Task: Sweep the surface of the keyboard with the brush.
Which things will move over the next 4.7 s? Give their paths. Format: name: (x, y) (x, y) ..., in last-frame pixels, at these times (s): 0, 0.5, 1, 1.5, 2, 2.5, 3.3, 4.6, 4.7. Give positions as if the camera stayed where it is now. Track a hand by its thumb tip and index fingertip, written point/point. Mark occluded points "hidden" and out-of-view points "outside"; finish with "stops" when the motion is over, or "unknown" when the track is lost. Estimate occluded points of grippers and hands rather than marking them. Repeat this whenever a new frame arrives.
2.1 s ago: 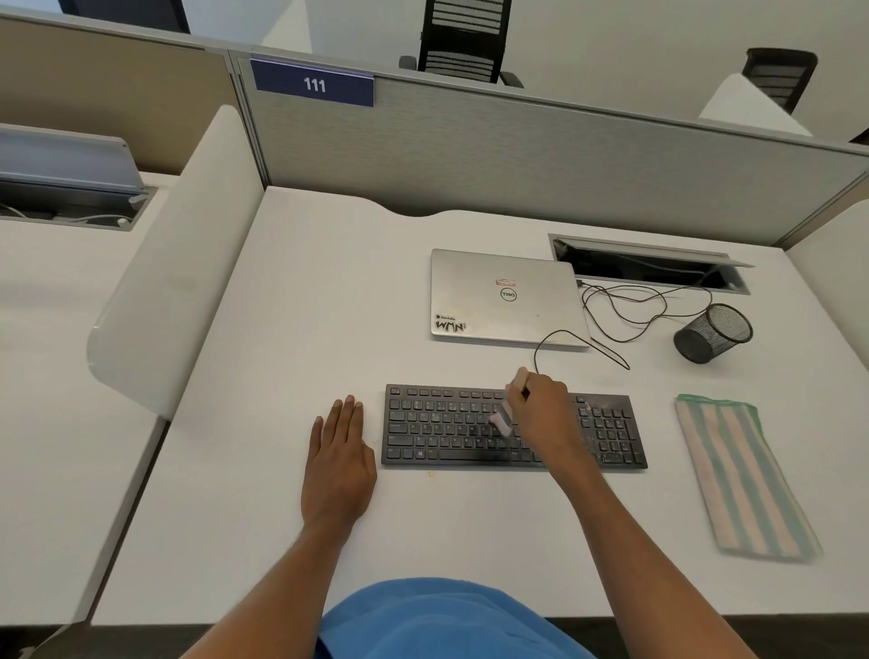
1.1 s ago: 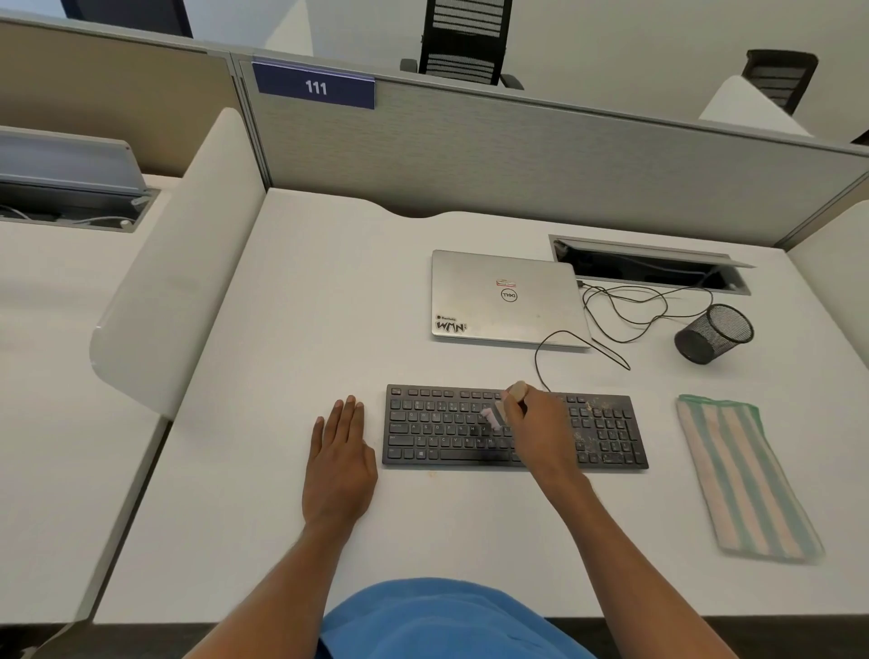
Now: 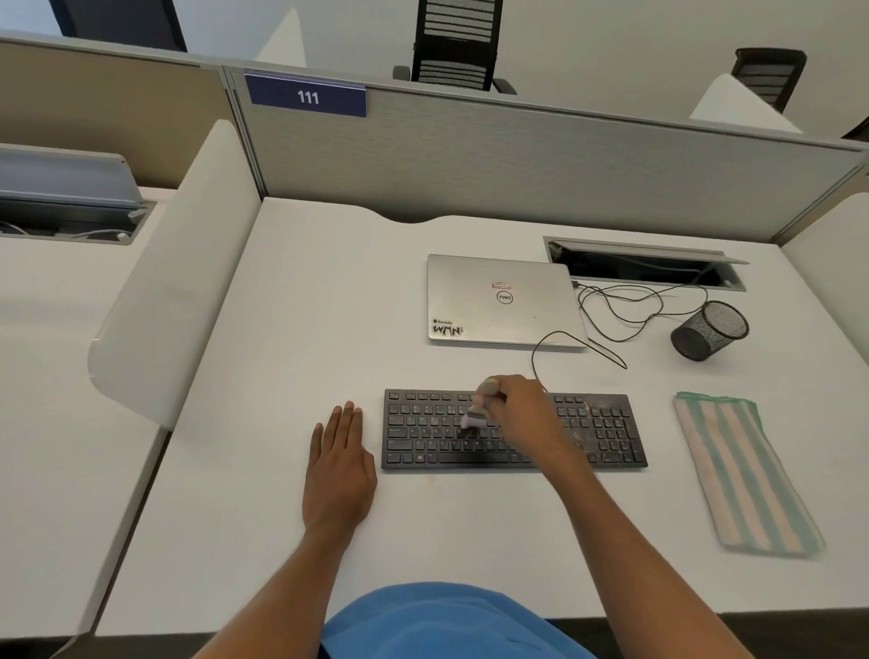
small cleaning brush with wooden handle: (478, 408) (510, 411) (527, 423) (506, 426) (503, 412) (508, 420) (502, 424) (511, 424) (471, 419)
right hand: (485, 397)/(479, 412) (511, 396)/(506, 412) (536, 403)/(524, 418) (521, 391)/(519, 430) (520, 390)/(520, 419) (523, 397)/(521, 428) (518, 404)/(514, 441) (507, 406)/(499, 425) (477, 408)/(471, 426)

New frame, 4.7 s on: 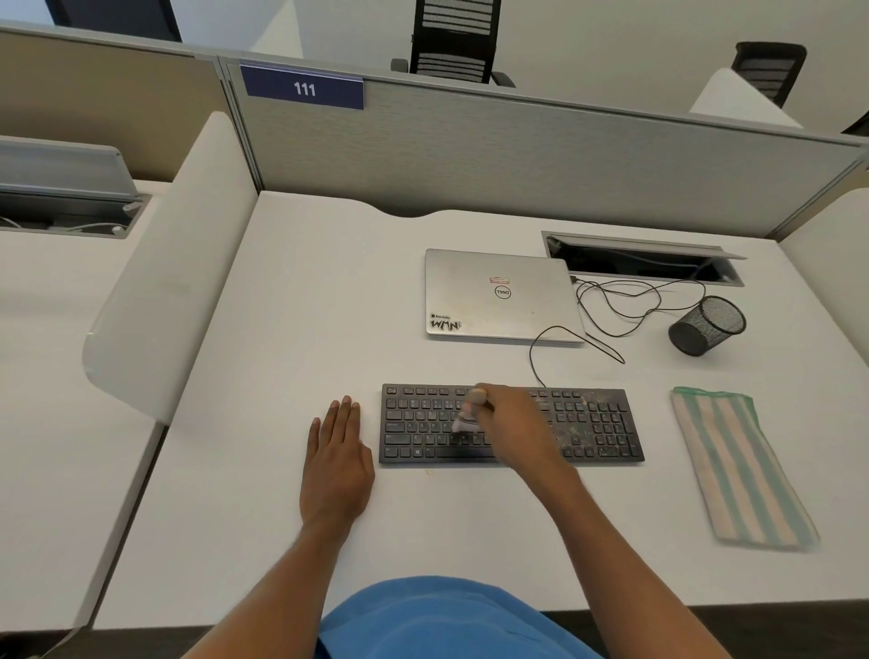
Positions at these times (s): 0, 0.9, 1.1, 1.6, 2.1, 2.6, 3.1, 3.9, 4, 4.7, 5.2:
small cleaning brush with wooden handle: (468, 413) (459, 421) (519, 423) (489, 433) (510, 419) (525, 418) (533, 422) (541, 416) (537, 398) (553, 371) (544, 373)
right hand: (475, 402)/(469, 420) (477, 408)/(473, 427) (536, 408)/(528, 421) (504, 421)/(490, 431) (526, 400)/(521, 432) (538, 401)/(535, 430) (546, 402)/(542, 434) (551, 394)/(545, 415) (545, 378)/(541, 397) (558, 355)/(550, 364) (551, 358)/(544, 370)

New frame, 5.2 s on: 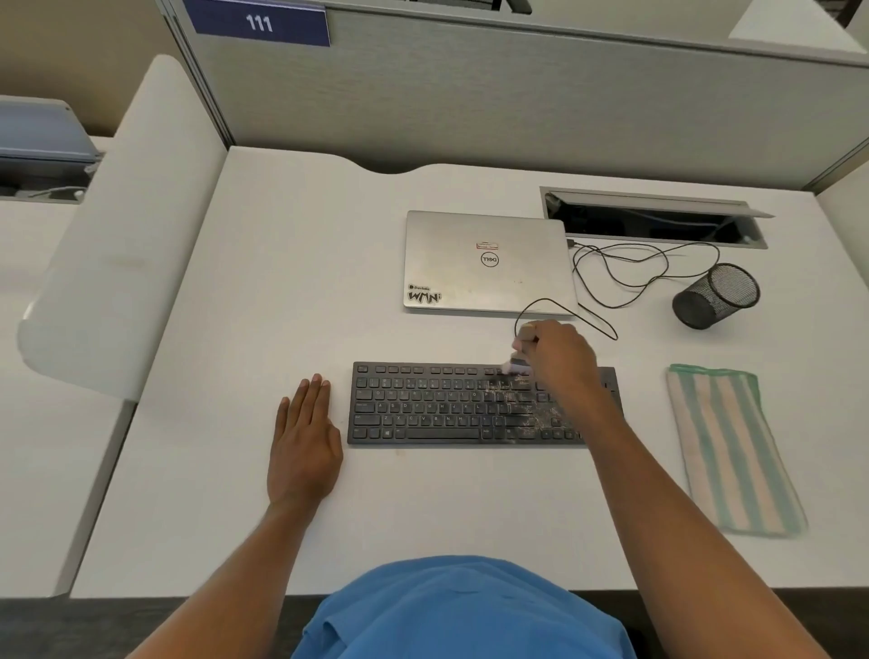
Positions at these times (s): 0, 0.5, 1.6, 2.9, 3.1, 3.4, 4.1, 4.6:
small cleaning brush with wooden handle: (520, 356) (489, 366) (479, 384) (493, 382) (473, 366) (490, 391) (484, 381) (489, 369)
left hand: (323, 427)/(321, 387) (378, 436)/(379, 395) (389, 434)/(382, 395) stops
right hand: (528, 340)/(519, 353) (513, 357)/(506, 367) (494, 371)/(484, 384) (507, 357)/(509, 382) (489, 354)/(492, 379) (504, 363)/(503, 385) (502, 368)/(501, 391) (505, 358)/(499, 373)

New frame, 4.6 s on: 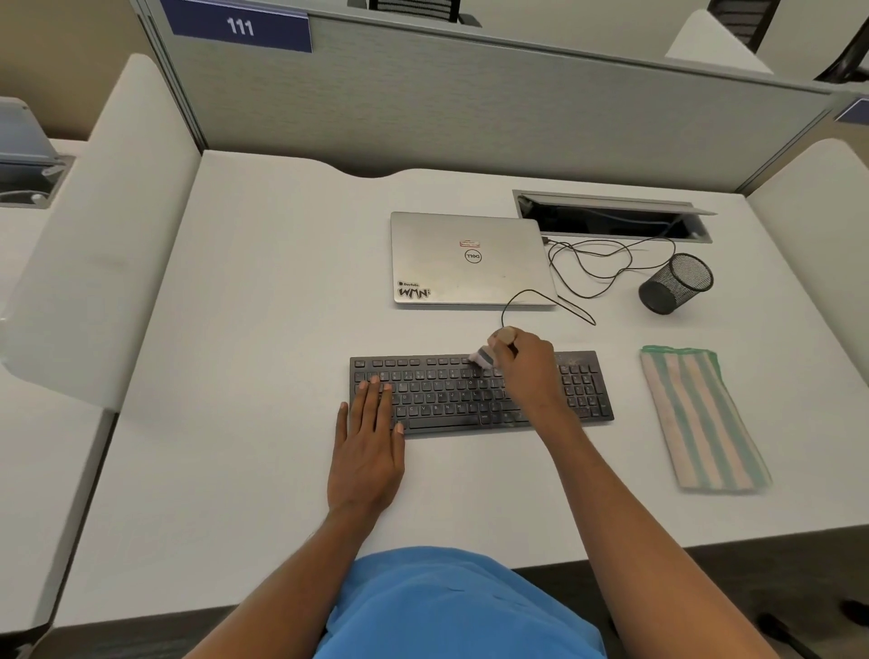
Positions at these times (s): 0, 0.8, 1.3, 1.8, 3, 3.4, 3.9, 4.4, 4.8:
small cleaning brush with wooden handle: (489, 352) (492, 362) (497, 365) (492, 366) (505, 389) (449, 384) (503, 367) (515, 366) (449, 366)
right hand: (504, 341)/(498, 355) (508, 349)/(505, 368) (514, 351)/(511, 373) (507, 348)/(506, 373) (522, 372)/(514, 397) (457, 375)/(448, 384) (500, 354)/(492, 366) (524, 356)/(517, 371) (458, 354)/(450, 369)

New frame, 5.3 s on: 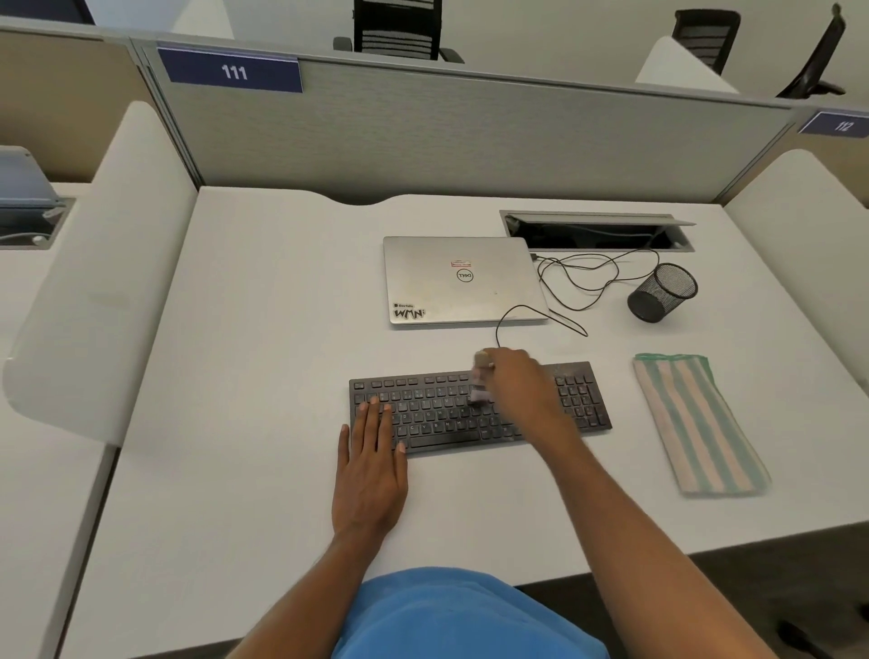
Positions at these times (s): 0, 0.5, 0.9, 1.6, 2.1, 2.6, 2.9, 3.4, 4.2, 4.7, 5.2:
small cleaning brush with wooden handle: (479, 382) (519, 390) (494, 402) (528, 410) (519, 435) (524, 431) (524, 421) (488, 437) (538, 428) (503, 423) (472, 410)
right hand: (474, 373)/(463, 382) (519, 380)/(509, 390) (503, 390)/(493, 399) (531, 390)/(519, 402) (527, 405)/(531, 434) (538, 411)/(534, 433) (537, 410)/(532, 429) (502, 429)/(493, 443) (547, 418)/(535, 429) (513, 414)/(505, 424) (480, 398)/(475, 408)

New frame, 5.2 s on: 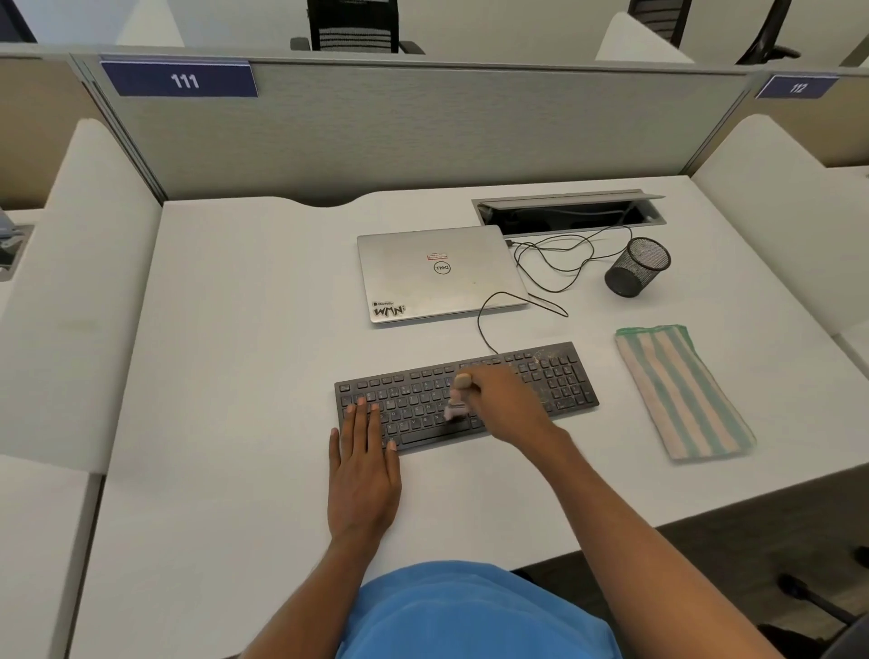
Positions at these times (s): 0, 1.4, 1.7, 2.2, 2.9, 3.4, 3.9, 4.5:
small cleaning brush with wooden handle: (458, 399) (455, 370) (480, 359) (497, 348) (476, 336) (493, 331) (478, 342) (483, 343)
right hand: (465, 387)/(460, 398) (467, 357)/(461, 372) (486, 347)/(481, 362) (493, 334)/(488, 348) (477, 323)/(476, 337) (488, 313)/(486, 332) (479, 318)/(482, 335) (489, 323)/(491, 342)

